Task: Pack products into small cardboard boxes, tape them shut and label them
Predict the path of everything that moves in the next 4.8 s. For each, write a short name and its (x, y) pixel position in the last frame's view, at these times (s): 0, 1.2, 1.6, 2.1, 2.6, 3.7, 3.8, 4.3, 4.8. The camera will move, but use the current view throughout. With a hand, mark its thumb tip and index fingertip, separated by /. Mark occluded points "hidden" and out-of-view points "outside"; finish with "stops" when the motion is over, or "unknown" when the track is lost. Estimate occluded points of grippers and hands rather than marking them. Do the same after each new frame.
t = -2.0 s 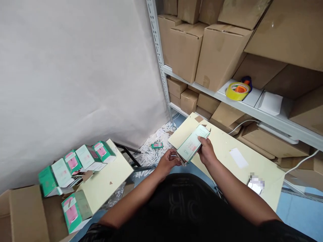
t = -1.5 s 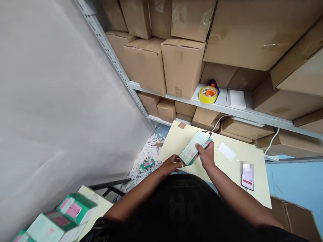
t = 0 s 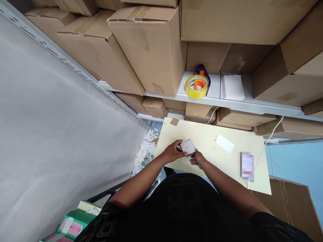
green and white product box: (188, 147) (191, 157) (192, 155) (191, 155) (189, 152) (191, 151) (191, 150) (190, 148) (187, 134)
pink bottle: hidden hidden hidden (188, 155) (188, 155) (193, 153) (193, 153) (192, 154) (180, 172)
left hand: (187, 154)/(184, 142) (192, 163)/(193, 157) (190, 164)/(194, 154) (186, 149)/(187, 148) (186, 151)/(188, 145) (192, 158)/(188, 151) (191, 158)/(188, 151) (177, 152)/(173, 143) (164, 157)/(169, 146)
right hand: (193, 147)/(191, 153) (194, 162)/(194, 150) (192, 161)/(194, 147) (191, 163)/(192, 148) (197, 155)/(195, 147) (190, 159)/(191, 148) (190, 158)/(191, 148) (190, 158)/(193, 140) (199, 164)/(185, 168)

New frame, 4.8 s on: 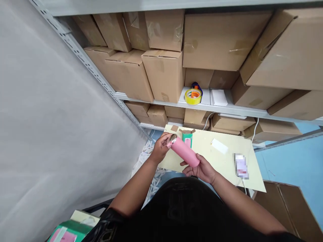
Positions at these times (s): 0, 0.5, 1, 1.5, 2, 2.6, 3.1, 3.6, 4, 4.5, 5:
pink bottle: (184, 151) (177, 156) (198, 153) (221, 146) (228, 145) (201, 141) (194, 144) (201, 145) (210, 148) (214, 144) (202, 128)
left hand: (171, 141)/(174, 136) (177, 151)/(180, 142) (197, 149)/(197, 140) (213, 142)/(212, 137) (224, 144)/(217, 137) (204, 145)/(199, 136) (194, 149)/(195, 140) (188, 138)/(187, 140) (186, 125)/(182, 130) (184, 129)/(184, 131) (186, 143)/(185, 144)
right hand: (198, 152)/(186, 159) (188, 163)/(179, 163) (203, 164)/(194, 159) (220, 161)/(210, 152) (229, 157)/(218, 152) (211, 145)/(209, 141) (208, 128)/(196, 131) (206, 136)/(205, 136) (214, 146)/(216, 143) (218, 141)/(219, 140) (209, 129)/(213, 125)

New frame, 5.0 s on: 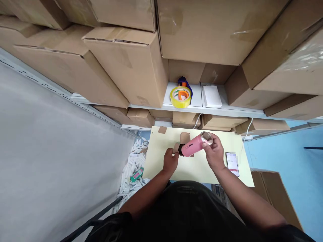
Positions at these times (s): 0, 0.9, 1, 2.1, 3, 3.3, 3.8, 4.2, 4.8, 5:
green and white product box: (183, 148) (188, 153) (189, 153) (190, 154) (189, 153) stops
pink bottle: (195, 145) (188, 153) (188, 153) hidden hidden hidden hidden hidden hidden hidden
left hand: (177, 152)/(176, 154) (181, 156)/(181, 157) (181, 156)/(180, 156) (186, 162)/(188, 156) (185, 159)/(187, 156) (186, 163)/(188, 157) (184, 158)/(187, 157) (185, 160)/(186, 152) (185, 154)/(183, 150) (187, 156)/(183, 148)
right hand: (204, 142)/(207, 134) (188, 157)/(192, 145) (191, 156)/(194, 145) (190, 162)/(193, 149) (192, 159)/(191, 150) (192, 159)/(190, 154) (192, 159)/(188, 158) (191, 158)/(192, 154) (192, 156)/(191, 150) (191, 158)/(190, 149)

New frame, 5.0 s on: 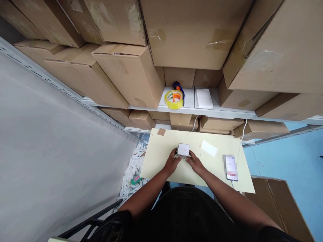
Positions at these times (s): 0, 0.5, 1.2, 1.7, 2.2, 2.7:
green and white product box: (183, 151) (168, 143) (158, 137) stops
tape dispenser with yellow tape roll: (175, 97) (175, 97) (175, 97) (175, 97) (174, 99) (191, 117)
left hand: (181, 157)/(179, 149) (167, 152)/(165, 140) (158, 149)/(155, 142) (171, 131)/(172, 123) (168, 167)/(171, 165) (154, 169)/(156, 168)
right hand: (186, 158)/(186, 150) (171, 154)/(172, 141) (165, 151)/(169, 141) (189, 155)/(189, 151) (177, 97)/(184, 94) (195, 120)/(199, 119)

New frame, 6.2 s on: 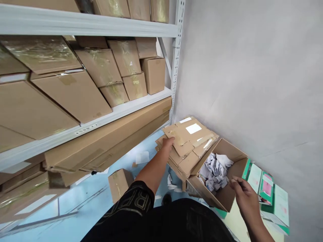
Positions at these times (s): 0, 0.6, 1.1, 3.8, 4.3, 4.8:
small brown cardboard box with white labels: hidden (192, 126) (309, 212) hidden hidden hidden
right hand: (232, 179)/(231, 178) (235, 195)/(235, 193) outside unknown

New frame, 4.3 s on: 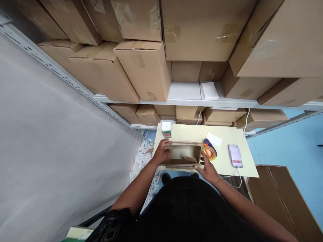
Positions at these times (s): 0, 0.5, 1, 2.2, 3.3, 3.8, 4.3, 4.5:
tape dispenser with yellow tape roll: (209, 151) (209, 151) (209, 151) (213, 150) (176, 155) (174, 157) (180, 154) (181, 154)
small brown cardboard box with white labels: (183, 155) (180, 154) (181, 156) (181, 156) (169, 165) stops
left hand: (168, 151)/(169, 142) (169, 150)/(171, 147) (167, 156)/(172, 147) (174, 153)/(175, 153) (169, 151)/(171, 156) (164, 154)/(166, 160) (160, 154)/(162, 158) (163, 153)/(165, 158)
right hand: (196, 168)/(200, 151) (194, 158)/(198, 150) (195, 159)/(196, 152) (216, 150)/(216, 148) (184, 159)/(179, 148) (183, 162)/(177, 150) (190, 159)/(184, 148) (192, 156)/(182, 147)

